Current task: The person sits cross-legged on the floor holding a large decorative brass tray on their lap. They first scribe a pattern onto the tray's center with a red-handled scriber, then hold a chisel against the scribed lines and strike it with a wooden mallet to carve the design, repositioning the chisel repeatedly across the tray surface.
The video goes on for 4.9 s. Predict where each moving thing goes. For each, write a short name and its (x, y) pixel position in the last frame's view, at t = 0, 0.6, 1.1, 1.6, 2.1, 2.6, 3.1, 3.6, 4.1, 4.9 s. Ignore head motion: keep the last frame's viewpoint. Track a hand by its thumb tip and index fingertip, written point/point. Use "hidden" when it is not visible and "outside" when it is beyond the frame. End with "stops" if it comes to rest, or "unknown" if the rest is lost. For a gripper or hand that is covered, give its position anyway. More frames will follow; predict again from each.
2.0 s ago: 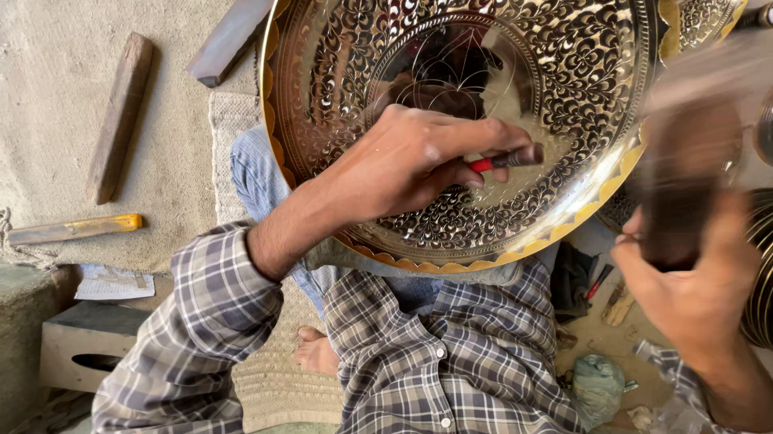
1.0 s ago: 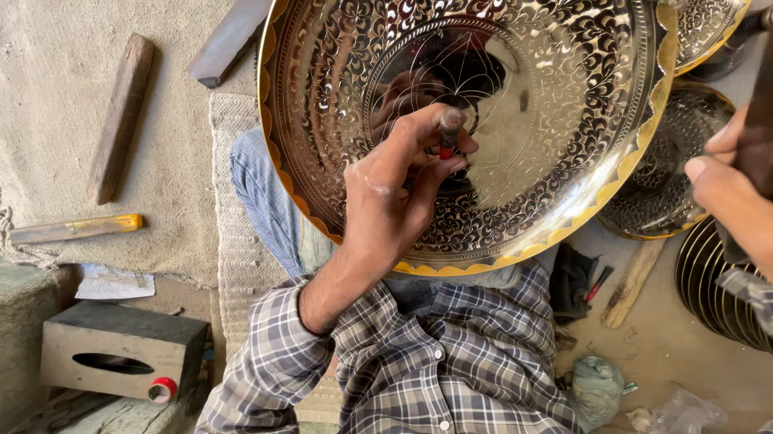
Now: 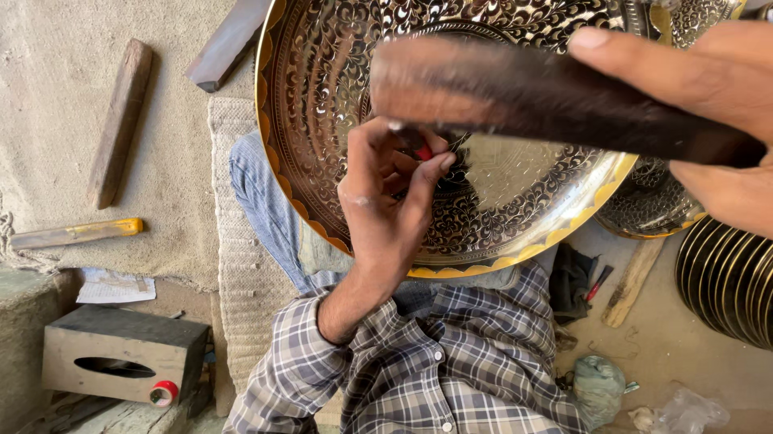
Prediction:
red-banded metal chisel: (417, 145) (443, 142) (499, 159) (517, 210) (484, 157) (455, 146) (440, 144) (397, 161) (426, 160) (477, 158)
dark wooden mallet: (556, 99) (587, 83) (632, 168) (634, 245) (695, 189) (621, 126) (746, 199) (508, 78) (523, 123) (636, 119)
large engraved brass tray: (465, 139) (455, 102) (456, 91) (455, 92) (461, 92) (464, 90) (470, 89) (474, 151) (464, 75) (465, 90)
left hand: (443, 156)/(411, 130) (452, 161)/(438, 134) (484, 174)/(519, 137) (493, 204)/(558, 199) (473, 178)/(511, 138) (452, 155)/(475, 116) (447, 155)/(444, 114) (420, 164)/(391, 149) (413, 169)/(374, 162) (464, 169)/(494, 133)
right hand: (673, 121)/(592, 76) (656, 149)/(622, 82) (634, 241)/(676, 174) (587, 265)/(665, 236) (622, 239)/(698, 197) (653, 209)/(671, 148) (685, 136)/(711, 127) (626, 140)/(552, 71) (644, 126)/(528, 78) (674, 202)/(697, 172)

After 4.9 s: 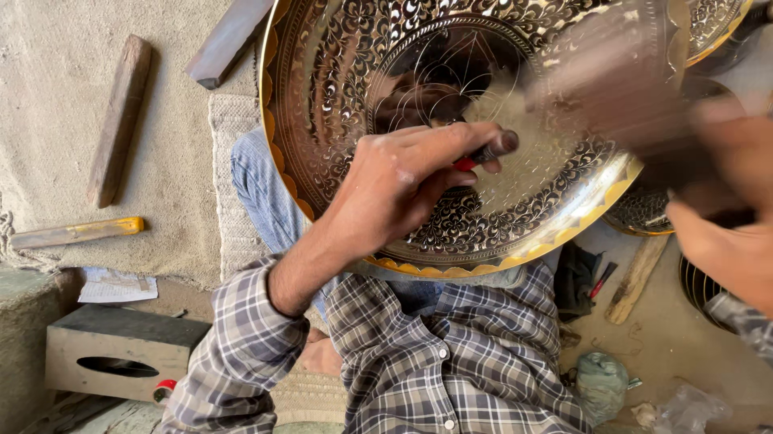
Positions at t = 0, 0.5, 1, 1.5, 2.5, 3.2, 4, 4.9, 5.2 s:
red-banded metal chisel: (481, 156) (419, 153) (426, 147) (491, 160) (470, 144) (416, 157) (442, 152) (420, 159) (422, 161)
dark wooden mallet: (640, 115) (578, 61) (674, 44) (694, 126) (745, 131) (546, 101) (577, 92) (582, 112) (580, 57)
large engraved brass tray: (469, 87) (467, 100) (466, 89) (459, 86) (459, 88) (473, 159) (474, 139) (447, 36) (458, 106)
left hand: (467, 167)/(498, 130) (436, 164)/(415, 139) (449, 162)/(426, 136) (472, 172)/(502, 138) (466, 161)/(479, 120) (445, 167)/(414, 154) (461, 165)/(436, 139) (447, 167)/(417, 142) (451, 169)/(416, 147)
right hand: (677, 199)/(701, 168) (664, 150)/(613, 73) (673, 139)/(641, 54) (659, 210)/(710, 121) (662, 190)/(693, 167) (701, 138)/(602, 68) (702, 119)/(629, 90) (695, 152)/(646, 106) (682, 138)/(618, 99)

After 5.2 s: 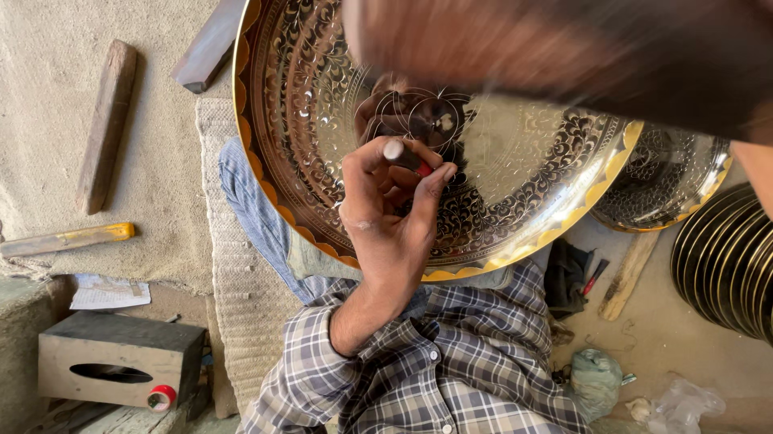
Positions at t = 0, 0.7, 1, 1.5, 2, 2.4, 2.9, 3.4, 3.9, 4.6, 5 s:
red-banded metal chisel: (412, 162) (426, 165) (420, 152) (408, 127) (438, 139) (461, 154) (488, 203) (489, 187) (478, 171) (477, 168) (480, 191)
dark wooden mallet: (568, 54) (551, 116) (563, 127) (727, 174) (710, 257) (606, 180) (608, 245) (671, 272) (621, 207) (630, 182) (582, 235)
large engraved brass tray: (447, 106) (442, 50) (441, 77) (449, 91) (448, 89) (451, 87) (456, 89) stops
left hand: (441, 169)/(405, 148) (445, 166)/(415, 150) (447, 172)/(419, 153) (429, 147)/(413, 103) (440, 163)/(442, 112) (449, 170)/(478, 131) (471, 210)/(535, 196) (467, 197)/(532, 173) (453, 182)/(509, 148) (455, 170)/(509, 144) (457, 197)/(526, 177)
right hand: (671, 134)/(606, 96) (677, 138)/(601, 88) (658, 147)/(606, 93) (625, 259)/(640, 214) (634, 262)/(678, 246) (637, 251)/(657, 217) (568, 280)/(634, 256) (583, 287)/(703, 286) (579, 259)/(644, 213) (602, 243)/(669, 195) (571, 290)/(609, 257)

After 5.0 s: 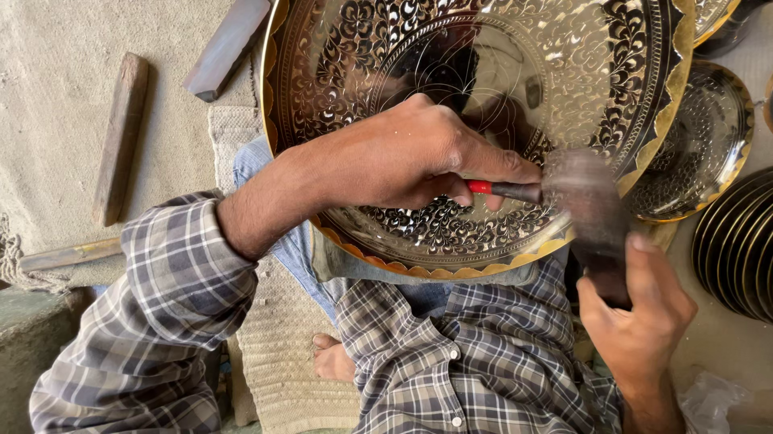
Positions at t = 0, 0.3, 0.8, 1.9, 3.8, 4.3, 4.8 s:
red-banded metal chisel: (495, 188) (494, 183) (492, 188) (444, 64) (455, 97) (438, 105) (482, 96)
dark wooden mallet: (598, 229) (628, 226) (622, 224) outside outside hidden hidden
large engraved brass tray: (473, 87) (476, 88) (476, 87) (473, 100) (478, 110) (477, 108) (471, 111)
left hand: (471, 195)/(542, 172) (466, 193)/(542, 169) (460, 193)/(537, 172) (465, 92)/(448, 28) (466, 114)/(450, 72) (463, 115)/(428, 83) (487, 117)/(486, 65)
right hand: (587, 285)/(628, 250) (586, 274)/(664, 238) (588, 266)/(652, 227) (706, 122)/(720, 124) outside unknown

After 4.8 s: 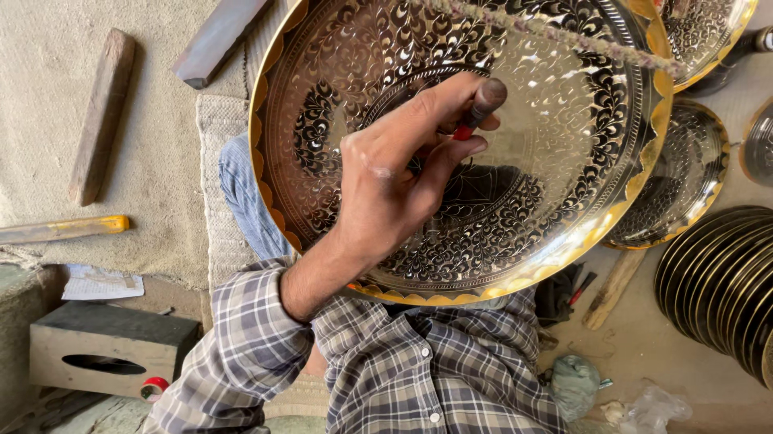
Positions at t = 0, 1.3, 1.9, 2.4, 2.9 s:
red-banded metal chisel: (473, 117) (530, 220) (547, 177) (543, 187) (548, 167)
dark wooden mallet: hidden (674, 316) (658, 254) (671, 313) (709, 264)
left hand: (477, 136)/(481, 89) (514, 217)/(567, 232) (511, 193)/(600, 157) (507, 203)/(600, 184) (510, 176)/(594, 146)
right hand: (559, 14)/(578, 7) (588, 277)/(665, 284) (600, 277)/(693, 273) (622, 282)/(766, 311) (652, 259)/(727, 245)

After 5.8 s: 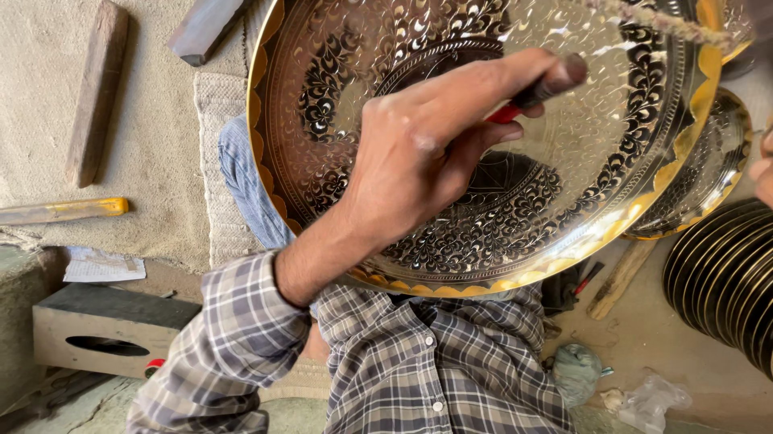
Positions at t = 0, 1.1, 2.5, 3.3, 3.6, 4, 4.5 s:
red-banded metal chisel: (527, 99) (556, 177) (518, 62) (510, 74) (509, 70) (507, 77) (481, 66)
dark wooden mallet: hidden (697, 254) (763, 227) (710, 48) (736, 50) outside (735, 56)
left hand: (505, 117)/(531, 64) (527, 185)/(609, 163) (498, 100)/(527, 25) (497, 101)/(522, 41) (499, 99)/(516, 35) (494, 105)/(518, 47) (485, 105)/(495, 27)

